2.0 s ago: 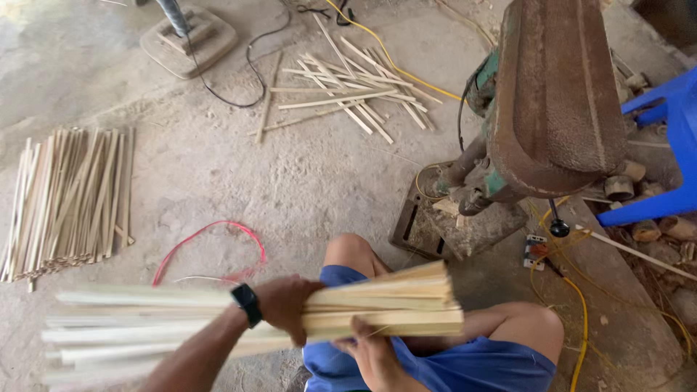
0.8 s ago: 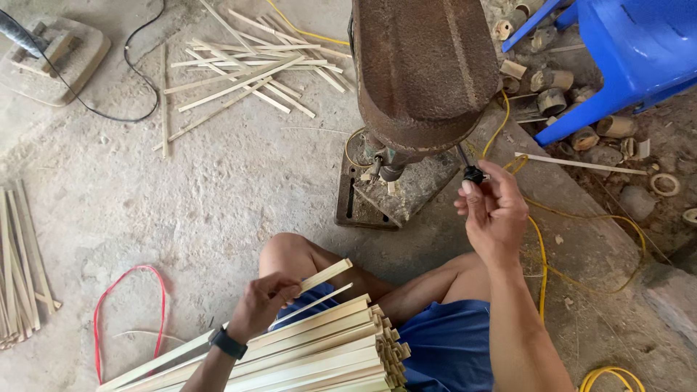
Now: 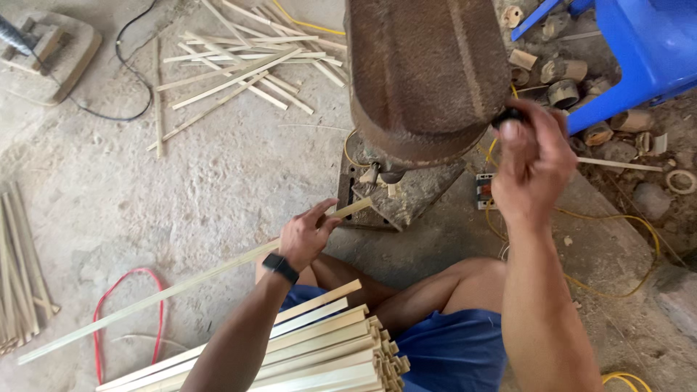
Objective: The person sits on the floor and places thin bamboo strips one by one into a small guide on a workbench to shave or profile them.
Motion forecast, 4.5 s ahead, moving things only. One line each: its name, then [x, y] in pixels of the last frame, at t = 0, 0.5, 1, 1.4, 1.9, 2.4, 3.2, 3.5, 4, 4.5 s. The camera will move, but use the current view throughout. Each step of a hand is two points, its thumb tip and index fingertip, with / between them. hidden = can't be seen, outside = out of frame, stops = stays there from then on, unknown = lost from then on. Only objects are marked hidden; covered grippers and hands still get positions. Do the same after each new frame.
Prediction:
drill press lever with black knob: [507, 118] hidden hidden hidden [533, 176] [513, 193] [508, 198] [505, 199] [502, 202] [500, 204]
bamboo strip: [198, 280] [230, 212] [229, 196] [227, 197] [225, 199] [223, 200] stops
left hand: [338, 219]/[336, 203] [361, 206]/[359, 201] stops
right hand: [511, 123]/[509, 109] [522, 65]/[498, 80] [526, 74]/[510, 64] [536, 103]/[509, 97] [527, 176]/[530, 152] [509, 188]/[512, 176] [503, 193]/[507, 178] [501, 195]/[504, 179] [497, 201]/[503, 182] [495, 204]/[502, 186]

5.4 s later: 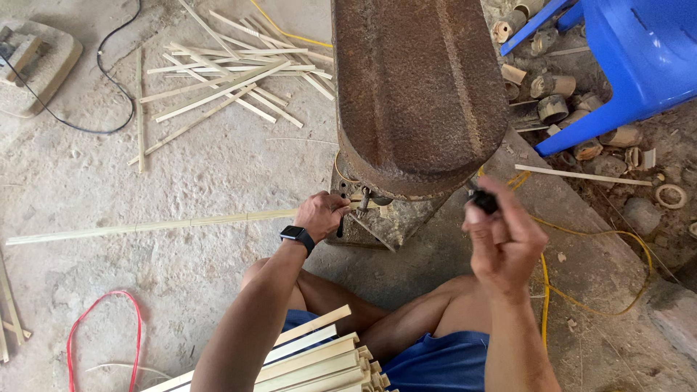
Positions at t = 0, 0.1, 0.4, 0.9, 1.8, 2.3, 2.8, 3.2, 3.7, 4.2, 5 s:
drill press lever with black knob: [484, 201] [503, 157] hidden hidden [502, 75] [510, 101] [496, 175] [491, 189] [488, 195] [485, 199] [479, 203]
bamboo strip: [194, 222] [195, 222] [182, 229] [199, 237] stops
bamboo strip: [251, 348] [251, 348] [251, 348] [213, 341] [209, 219] [203, 216] stops
left hand: [349, 208]/[346, 203] [349, 209]/[345, 204] [327, 213]/[328, 210] [306, 285]/[313, 288] [348, 203]/[345, 203] stops
right hand: [474, 204]/[482, 177] [503, 167]/[506, 141] [494, 87]/[474, 76] [472, 92]/[490, 64] [497, 80]/[478, 72] [507, 104]/[493, 89] [501, 189]/[489, 165] [482, 193]/[488, 169] [477, 196]/[486, 175] [474, 200]/[483, 179] [471, 204]/[480, 182]

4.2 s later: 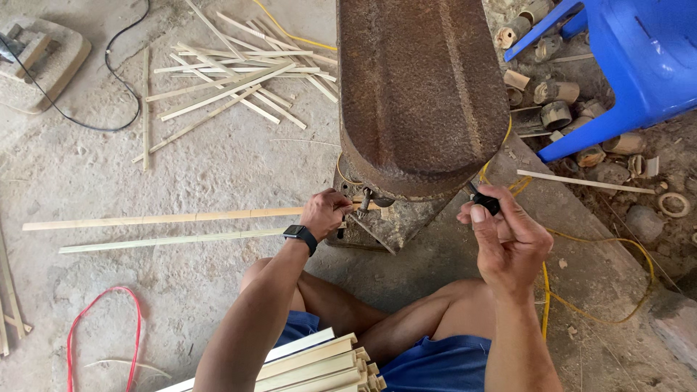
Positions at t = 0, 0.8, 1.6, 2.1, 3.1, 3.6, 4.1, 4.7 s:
drill press lever with black knob: [486, 204] [479, 207] [500, 163] [502, 148] [506, 114] [501, 107] [507, 104] [492, 188]
bamboo strip: [203, 216] [202, 217] [200, 216] [217, 219] [205, 225] stops
bamboo strip: [253, 360] [253, 360] [253, 360] [253, 360] [208, 363] [176, 265] [212, 220] [208, 220]
left hand: [352, 208]/[348, 206] [351, 208]/[349, 207] [350, 207]/[348, 207] [323, 213]/[319, 212] [289, 343]/[286, 335] [339, 215]/[337, 210] [349, 208]/[348, 202] [350, 210]/[349, 204]
right hand: [475, 204]/[484, 184] [472, 209]/[481, 187] [496, 171]/[490, 151] [508, 99]/[489, 95] [499, 112]/[480, 106] [492, 106]/[480, 93] [500, 104]/[493, 90] [482, 192]/[486, 171]

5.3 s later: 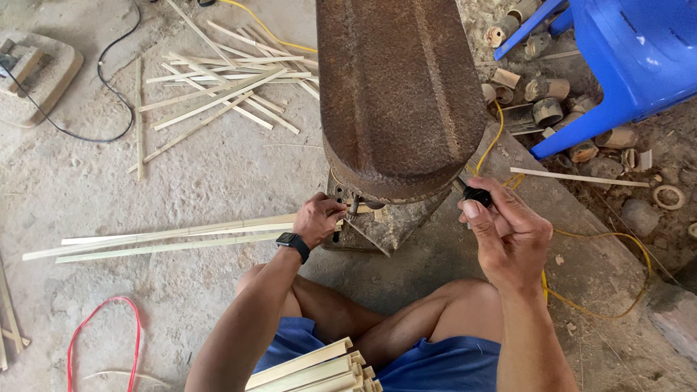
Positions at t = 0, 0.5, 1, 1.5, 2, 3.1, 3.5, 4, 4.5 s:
drill press lever with black knob: [476, 197] [474, 202] [472, 205] [471, 206] [464, 212] [495, 104] [494, 113] [493, 117] [494, 123]
bamboo strip: [200, 230] [198, 231] [198, 230] [197, 230] [196, 229] [196, 207] stops
bamboo strip: hidden hidden hidden hidden hidden [283, 370] [243, 350] [214, 284] [197, 221]
left hand: [344, 213]/[343, 208] [344, 213]/[343, 208] [344, 213]/[343, 208] [344, 213]/[343, 208] [345, 212]/[344, 208] [311, 354]/[312, 349] [299, 308]/[301, 311] [322, 226]/[324, 228] [342, 201]/[340, 205]
right hand: [465, 202]/[472, 180] [462, 208]/[471, 184] [462, 211]/[470, 187] [460, 213]/[469, 189] [454, 217]/[463, 195] [490, 106]/[480, 95] [486, 115]/[476, 99] [483, 118]/[470, 105] [482, 121]/[473, 108]

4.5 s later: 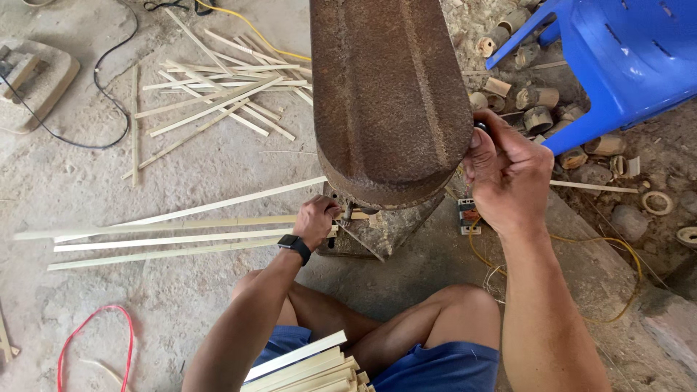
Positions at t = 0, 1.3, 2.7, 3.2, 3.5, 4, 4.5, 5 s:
drill press lever with black knob: [479, 131] [466, 201] [463, 209] [460, 211] [457, 216] [472, 124] [480, 128] [477, 137]
bamboo strip: [192, 224] [192, 233] [192, 233] [191, 233] [191, 233] [181, 233] [193, 240] [193, 240]
bamboo strip: [289, 358] [289, 358] [289, 358] [289, 358] [289, 358] [289, 358] [272, 370] [173, 263]
left hand: [336, 206]/[334, 209] [339, 210]/[336, 209] [341, 209]/[336, 212] [341, 209]/[337, 211] [342, 210]/[337, 212] [333, 214]/[332, 213] [301, 350]/[299, 348] [323, 237]/[323, 233]
right hand: [467, 128]/[459, 116] [458, 206]/[461, 184] [454, 218]/[459, 194] [452, 220]/[457, 197] [448, 223]/[453, 202] [474, 127]/[461, 116] [476, 133]/[468, 117] [476, 140]/[468, 124]

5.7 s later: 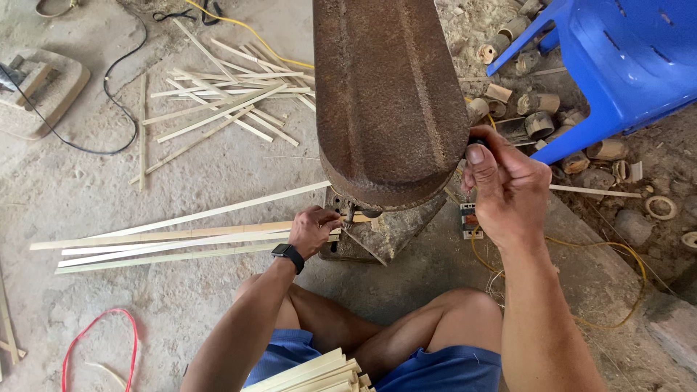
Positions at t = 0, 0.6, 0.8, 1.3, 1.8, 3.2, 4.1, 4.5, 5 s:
drill press lever with black knob: [476, 144] [469, 197] [469, 200] [466, 207] [463, 212] [481, 129] [473, 144] stops
bamboo strip: [200, 232] [195, 239] [197, 238] [195, 239] [194, 239] [209, 257] [210, 266] stops
bamboo strip: hidden hidden hidden hidden hidden hidden [266, 369] [177, 284] [200, 235]
left hand: [338, 221]/[337, 217] [338, 223]/[338, 217] [339, 223]/[337, 219] [339, 222]/[338, 218] [339, 222]/[338, 218] [318, 274]/[317, 273] [307, 342]/[310, 342] [323, 239]/[323, 231] [339, 219]/[340, 217]
right hand: [471, 148]/[466, 131] [463, 201]/[466, 182] [463, 205]/[466, 185] [459, 214]/[463, 192] [456, 219]/[461, 197] [480, 129]/[471, 116] [472, 145]/[464, 132] stops

